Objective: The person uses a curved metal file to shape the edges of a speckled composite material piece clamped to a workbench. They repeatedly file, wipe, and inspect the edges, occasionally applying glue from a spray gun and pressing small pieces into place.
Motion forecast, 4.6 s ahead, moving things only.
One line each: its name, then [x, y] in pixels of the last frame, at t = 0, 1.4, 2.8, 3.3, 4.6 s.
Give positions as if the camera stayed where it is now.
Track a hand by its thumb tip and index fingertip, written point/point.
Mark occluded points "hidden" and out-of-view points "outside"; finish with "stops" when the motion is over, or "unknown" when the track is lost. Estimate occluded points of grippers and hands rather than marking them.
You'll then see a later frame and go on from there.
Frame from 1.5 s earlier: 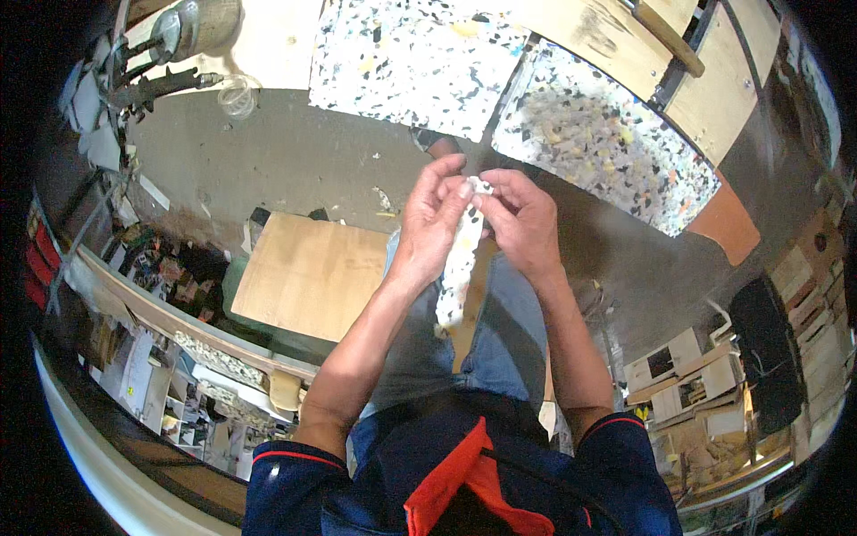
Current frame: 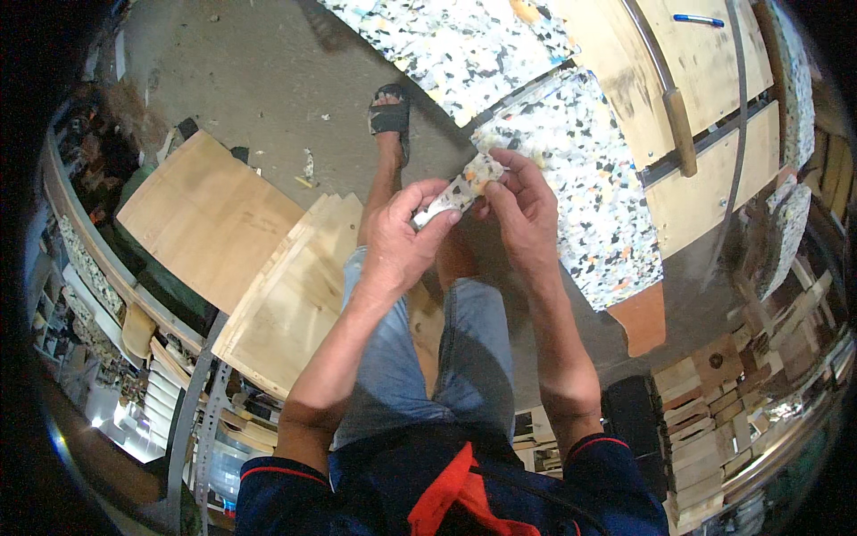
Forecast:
long speckled foam strip: [458, 192] [459, 116] [455, 113] [459, 111] [499, 156]
left hand: [451, 210]/[442, 189] [436, 103]/[432, 96] [435, 121]/[418, 122] [437, 116]/[420, 116] [503, 199]/[497, 172]
right hand: [489, 183]/[489, 154] [476, 151]/[476, 144] [489, 130]/[497, 84] [472, 136]/[497, 89] [515, 131]/[520, 135]

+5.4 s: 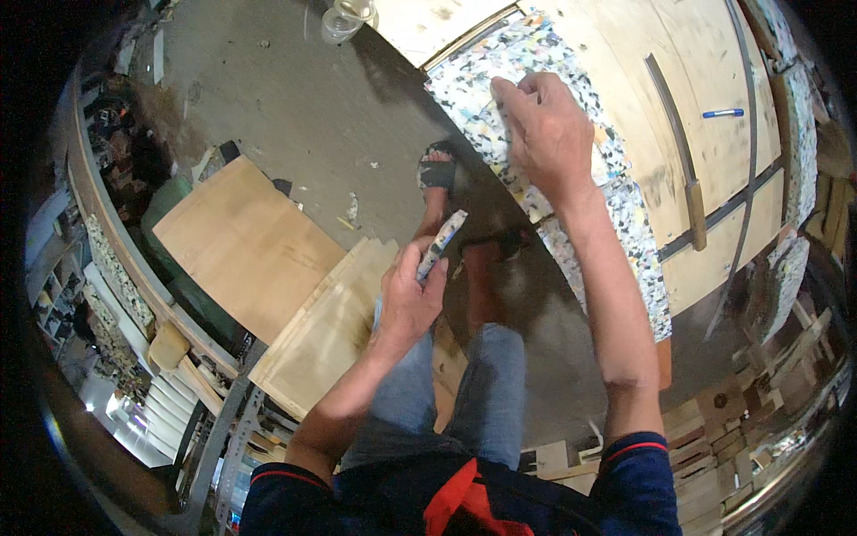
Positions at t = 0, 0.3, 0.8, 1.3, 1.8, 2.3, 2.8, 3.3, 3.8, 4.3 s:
long speckled foam strip: [441, 245] [440, 232] [437, 227] [440, 217] [458, 227] [454, 221] [488, 276] [445, 230] [481, 199] [532, 191]
left hand: [440, 264]/[430, 244] [439, 245]/[429, 234] [437, 242]/[424, 229] [441, 234]/[429, 226] [458, 243]/[445, 235] [448, 239]/[448, 231] [460, 304]/[484, 269] [461, 229]/[461, 205] [508, 183]/[512, 167] [557, 169]/[556, 157]
right hand: [517, 104]/[504, 90] [520, 105]/[515, 96] [529, 110]/[525, 97] [512, 102]/[521, 103] [496, 105]/[507, 103] [541, 121]/[550, 111] [482, 276]/[477, 268] [430, 255]/[466, 241] [467, 212]/[466, 206] [510, 207]/[507, 208]

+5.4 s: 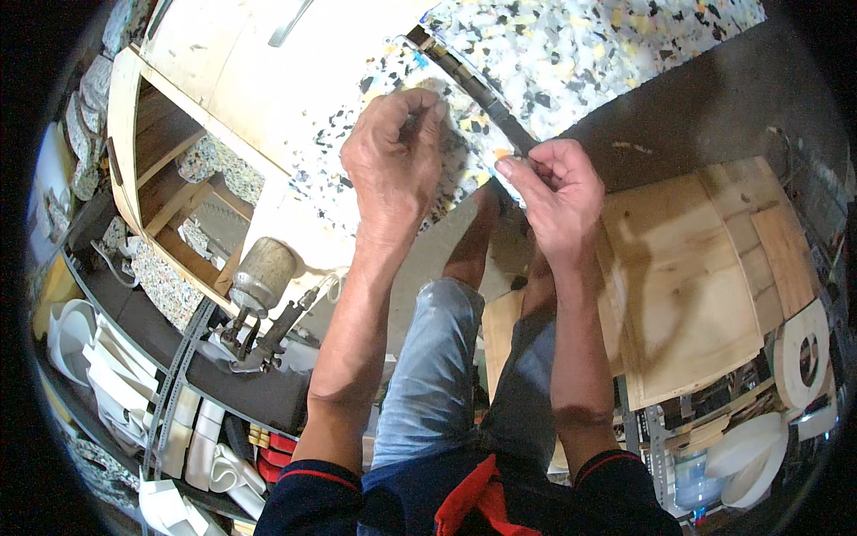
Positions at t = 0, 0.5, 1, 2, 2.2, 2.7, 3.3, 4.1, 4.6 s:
long metal blade with wooden handle: [291, 21] [291, 21] [291, 21] [291, 21] [291, 21] [291, 21] [291, 21] [291, 21] outside
left hand: [437, 111]/[427, 105] [429, 104]/[425, 93] [447, 146]/[459, 108] [484, 200]/[508, 153] [492, 200]/[507, 151] [442, 174]/[436, 106] [451, 139]/[461, 97] [409, 244]/[384, 217] [527, 289]/[530, 308]
right hand: [502, 162]/[527, 163] [496, 158]/[530, 165] [499, 164]/[528, 163] [517, 171]/[525, 182] [516, 171]/[528, 183] [620, 242]/[648, 215] [463, 209]/[477, 124] [498, 211]/[474, 120] outside

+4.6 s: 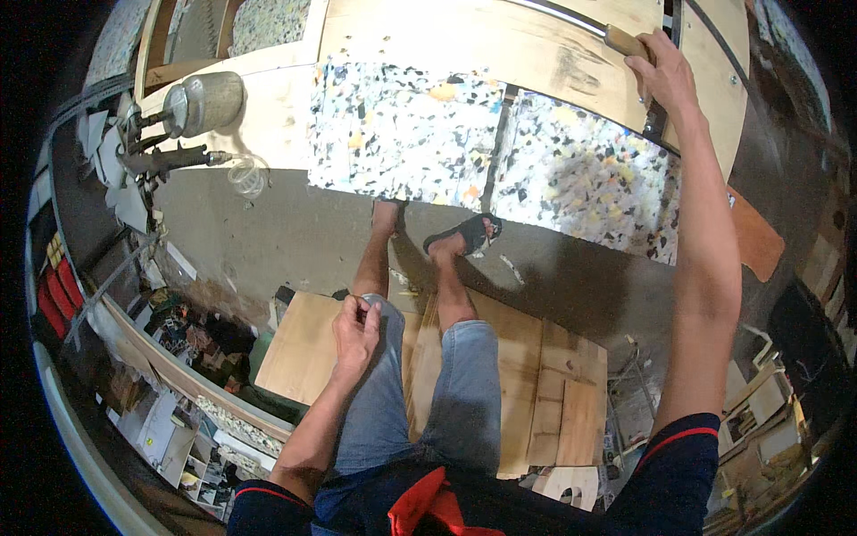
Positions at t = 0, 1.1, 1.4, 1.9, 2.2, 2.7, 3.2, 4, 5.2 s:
long metal blade with wooden handle: [583, 21] [515, 185] [510, 185] [504, 190] [503, 187] [502, 200] [500, 207] [490, 200] [481, 235]
left hand: [374, 300]/[364, 316] [447, 167]/[452, 144] [455, 160]/[462, 134] [452, 156]/[465, 129] [453, 157]/[464, 129] [454, 156]/[467, 129] [450, 153]/[469, 128] stops
right hand: [630, 56]/[638, 33] [519, 280]/[540, 250] [519, 278]/[540, 248] [514, 279]/[532, 249] [511, 268]/[530, 235] [509, 277]/[530, 247] [506, 283]/[527, 254] [494, 266]/[515, 236] [478, 298]/[503, 270]

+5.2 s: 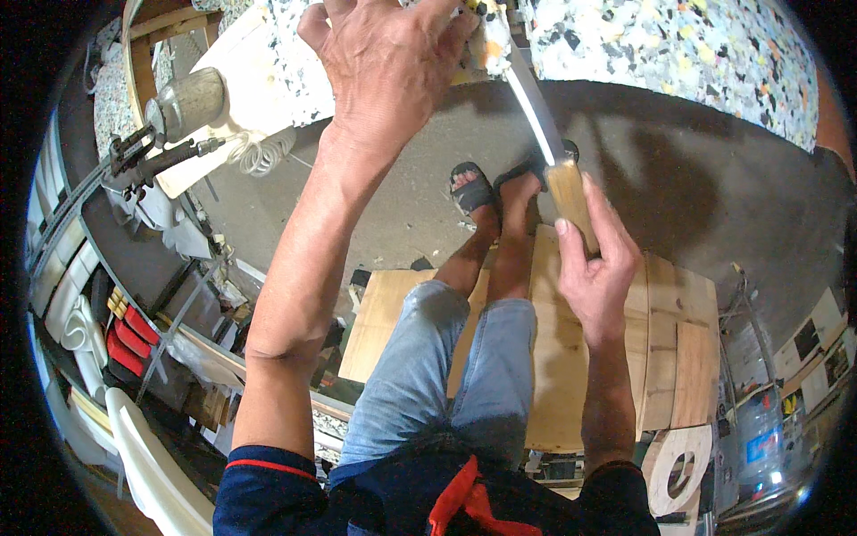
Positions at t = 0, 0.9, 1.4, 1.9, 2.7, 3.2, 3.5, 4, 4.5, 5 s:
long metal blade with wooden handle: [541, 121] [527, 154] [745, 128] outside outside stops
small speckled foam offcut: hidden [484, 39] outside [344, 45] [497, 207] [496, 174] [480, 148] [540, 134] [569, 161] [543, 106]
left hand: [452, 19]/outside [433, 14]/outside outside [331, 62]/[322, 50] [492, 213]/[487, 203] [474, 155]/[475, 153] [437, 124]/[441, 121] [486, 123]/[458, 96] [422, 121]/[366, 75] [341, 98]/[331, 98]
right hand: [564, 223]/[588, 174] [554, 266]/[576, 226] [695, 258]/[727, 239] [728, 67]/[742, 45] [522, 215]/[517, 204] [514, 179]/[517, 177] [502, 151]/[497, 147] [574, 134]/[562, 126] [597, 168]/[588, 160] [574, 129]/[577, 111]

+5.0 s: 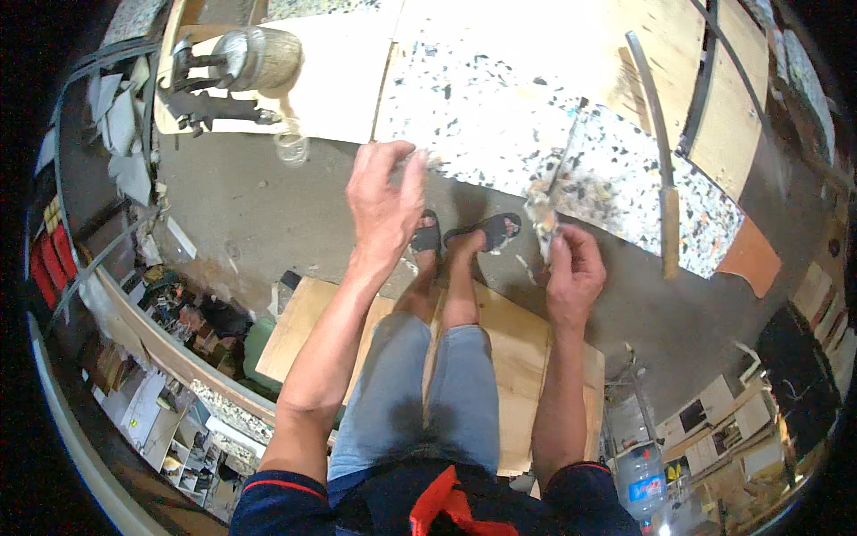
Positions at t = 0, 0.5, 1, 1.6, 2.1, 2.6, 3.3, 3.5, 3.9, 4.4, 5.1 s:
long metal blade with wooden handle: [664, 153] [666, 147] [485, 187] [466, 183] [464, 188] [463, 195] [460, 199] [465, 236] [562, 229] [556, 224] [567, 210]
left hand: [425, 156]/[415, 150] [385, 179]/[377, 186] [425, 127]/[417, 126] [433, 118]/[424, 112] [428, 121]/[424, 119] [425, 118]/[420, 115] [418, 113]/[412, 111] [391, 123]/[386, 124] [410, 123]/[404, 124] [467, 77]/[466, 69] [440, 87]/[451, 67]
right hand: [556, 239]/[561, 229] [668, 228]/[690, 222] [479, 284]/[510, 258] [460, 266]/[487, 240] [459, 273]/[487, 248] [462, 280]/[490, 252] [462, 279]/[491, 250] [480, 325]/[504, 300] [520, 324]/[548, 308] [523, 317]/[548, 298] [528, 305]/[556, 287]

